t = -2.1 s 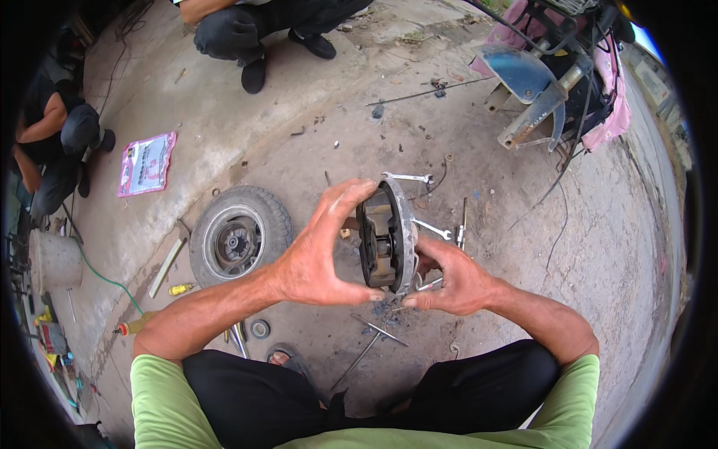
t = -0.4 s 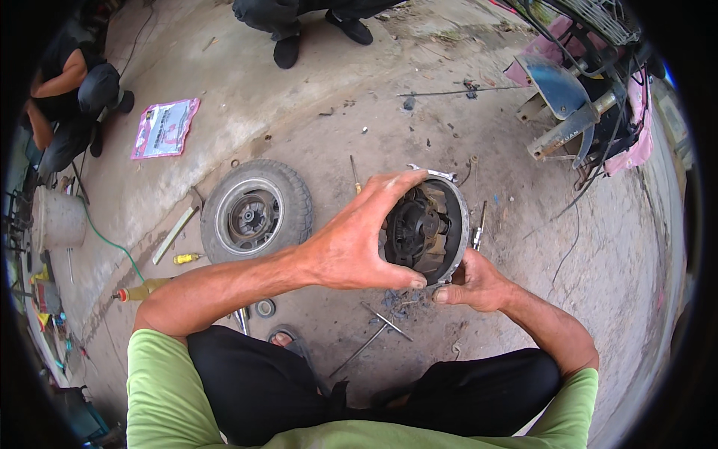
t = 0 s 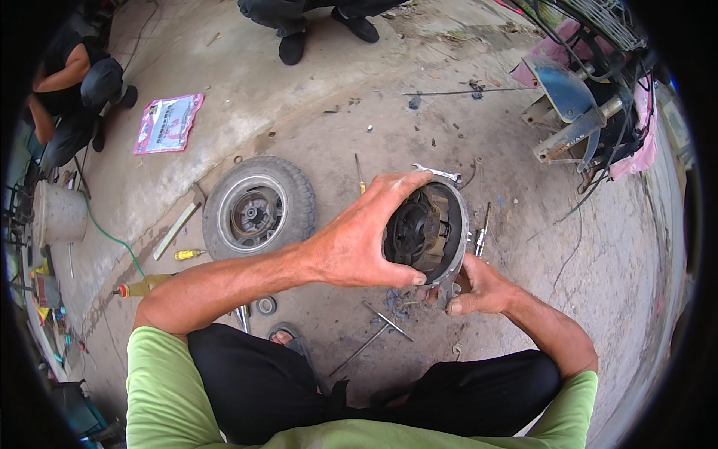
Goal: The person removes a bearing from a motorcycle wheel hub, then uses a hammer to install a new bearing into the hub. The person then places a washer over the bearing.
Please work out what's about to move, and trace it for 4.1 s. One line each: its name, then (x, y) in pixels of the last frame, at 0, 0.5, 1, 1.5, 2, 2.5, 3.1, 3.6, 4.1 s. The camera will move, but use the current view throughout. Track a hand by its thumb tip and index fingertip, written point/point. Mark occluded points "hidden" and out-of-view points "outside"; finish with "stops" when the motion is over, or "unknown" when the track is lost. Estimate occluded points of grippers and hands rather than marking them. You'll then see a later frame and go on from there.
round drum brake plate with shoes: (426, 233) (424, 235) (417, 237) (415, 234) (387, 233) (377, 227) (335, 188) (338, 187) (332, 185)
motorcycle wheel with tire: (259, 211) (259, 211) (259, 211) (259, 211) (257, 216) (265, 215) (300, 177) (310, 177) (309, 178)
left hand: (413, 281)/(425, 171) (408, 281)/(423, 179) (405, 281)/(416, 180) (405, 277)/(404, 180) (230, 178)/(215, 172) (215, 210)/(211, 215) (313, 139)/(277, 125) (323, 136)/(292, 122) (325, 140)/(295, 124)
right hand: (447, 316)/(419, 258) (429, 306)/(417, 254) (438, 316)/(412, 262) (430, 301)/(414, 251) (418, 293)/(393, 259) (406, 283)/(387, 253) (339, 220)/(340, 207) (325, 216)/(335, 211) (312, 212)/(326, 210)

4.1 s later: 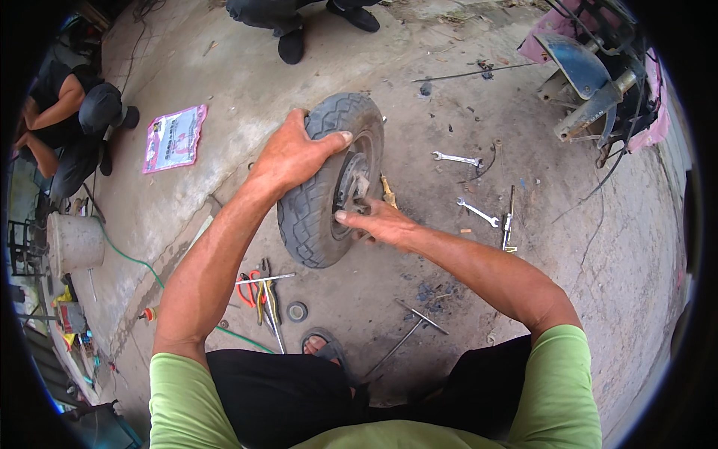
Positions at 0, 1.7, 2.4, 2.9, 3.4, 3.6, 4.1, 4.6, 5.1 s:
round drum brake plate with shoes: (355, 184) (355, 187) (355, 186) (353, 204) (346, 209) (359, 216) (434, 201) (431, 231) (421, 219)
motorcycle wheel with tire: (330, 181) (331, 181) (330, 182) (330, 194) (325, 201) (336, 207) (409, 191) (413, 220) (399, 209)
left hand: (344, 140)/(308, 125) (345, 145)/(307, 123) (346, 143)/(308, 128) (315, 140)/(304, 152) (313, 175)/(333, 184) (321, 191)/(341, 196) (394, 173)/(418, 180) unknown
right hand: (337, 216)/(350, 210) (339, 221)/(353, 213) (337, 220)/(355, 208) (355, 196)/(360, 202) (343, 216)/(359, 208) (351, 227)/(368, 211) (430, 230)/(446, 189) (431, 260)/(446, 218) (435, 264)/(451, 207)

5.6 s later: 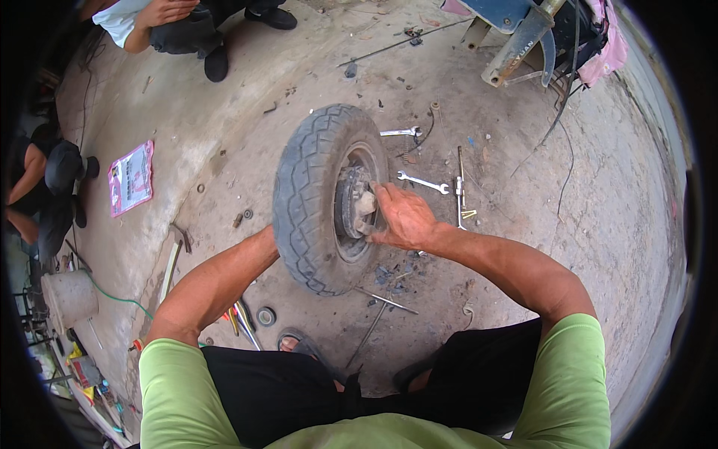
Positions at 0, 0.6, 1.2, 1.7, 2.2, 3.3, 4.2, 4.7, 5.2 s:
round drum brake plate with shoes: (357, 202) (364, 203) (366, 204) (374, 204) hidden hidden hidden hidden (371, 205)
motorcycle wheel with tire: (331, 199) (338, 201) (338, 202) (345, 201) (365, 199) (402, 204) (426, 210) (394, 204) (335, 203)
right hand: (375, 238)/(379, 183) (379, 238)/(382, 184) (380, 240)/(384, 186) (384, 238)/(389, 189) (396, 233)/(399, 186) (413, 240)/(403, 221) (420, 245)/(411, 219) (410, 244)/(401, 211) (382, 244)/(386, 189)

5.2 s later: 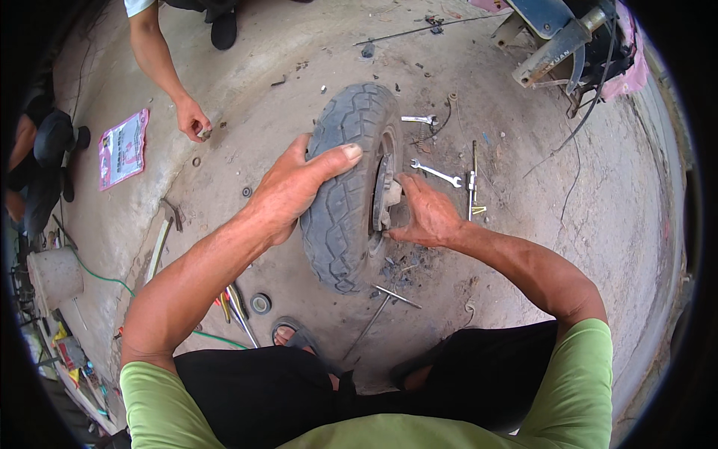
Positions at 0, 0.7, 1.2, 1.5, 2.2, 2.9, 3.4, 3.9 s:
round drum brake plate with shoes: (385, 193) (386, 192) (384, 190) (384, 191) (383, 190) (389, 188) (419, 190) (416, 260)
motorcycle wheel with tire: (351, 187) (352, 185) (349, 185) (349, 184) (352, 186) (348, 183) (340, 178) (339, 181)
left hand: (353, 147)/(324, 145) (350, 139)/(343, 135) (340, 134)/(339, 134) (341, 135)/(340, 135) (341, 130)/(341, 134) (334, 120)/(341, 134) (313, 111)/(330, 122) (327, 111)/(341, 126)
right hand: (394, 235)/(402, 177) (393, 231)/(400, 176) (389, 232)/(401, 175) (384, 234)/(400, 175) (383, 228)/(400, 178) (393, 226)/(408, 173) (423, 213)/(427, 197) (435, 235)/(422, 267)

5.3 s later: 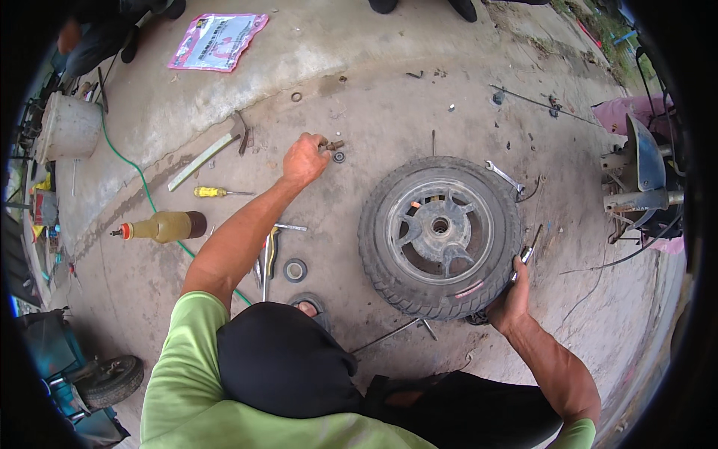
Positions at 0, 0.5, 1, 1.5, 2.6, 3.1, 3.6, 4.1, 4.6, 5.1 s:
metal spacer sleeve: (332, 146) (340, 149) (427, 231) (401, 214) (391, 203) (421, 224) (416, 217) (419, 224) (416, 225) (423, 223)
small round bearing: (339, 156) (339, 156) (339, 156) (339, 156) (407, 204) (437, 225) (438, 225) (438, 225) (435, 224) (426, 220)
left hand: (327, 155)/(322, 147) (337, 159)/(334, 153) (424, 239)/(432, 226) (406, 221)/(411, 208) (399, 210)/(398, 192) (429, 233)/(432, 215) (428, 228)/(433, 213) (427, 231)/(433, 219) (424, 231)/(431, 220) (423, 232)/(427, 222)
right hand: (518, 256)/(488, 252) (513, 263)/(484, 261) (509, 264)/(481, 261) (501, 263)/(481, 263) (494, 261)/(482, 267) (491, 264)/(480, 270) (491, 263)/(480, 271) (490, 263)/(480, 270) (493, 261)/(484, 267) (498, 258)/(499, 256)

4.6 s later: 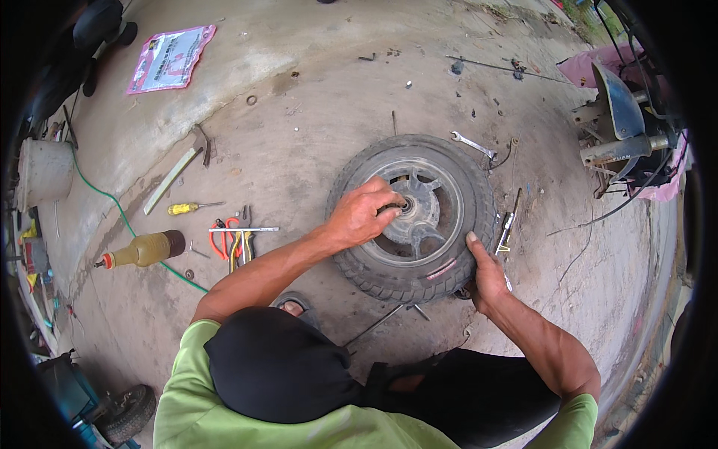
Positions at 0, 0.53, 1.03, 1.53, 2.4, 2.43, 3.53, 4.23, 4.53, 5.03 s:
motorcycle wheel with tire: (411, 218) (414, 210) (403, 196) (380, 180) (328, 203) (322, 198) (388, 115) (396, 116) (402, 119) (334, 170)
metal spacer sleeve: (386, 209) (393, 206) (372, 199) (345, 182) hidden hidden (315, 200) (328, 204) (317, 212) hidden
small round bearing: (404, 205) (390, 204) (362, 196) (338, 185) hidden hidden (296, 187) hidden hidden hidden
left hand: (395, 214)/(401, 202) (394, 215)/(397, 204) (381, 207)/(375, 190) (365, 186)/(346, 170) (306, 201)/(319, 201) (306, 201)/(320, 201) (303, 195)/(310, 177) (326, 212)/(324, 200) (323, 219)/(321, 215) (295, 215)/(297, 208)
right hand: (472, 235)/(465, 241) (476, 231)/(479, 228) (473, 216)/(493, 195) (423, 212)/(462, 160) (343, 272)/(313, 217) (345, 266)/(319, 205) (419, 156)/(443, 98) (429, 150)/(447, 100) (401, 158)/(444, 106) (315, 249)/(337, 183)

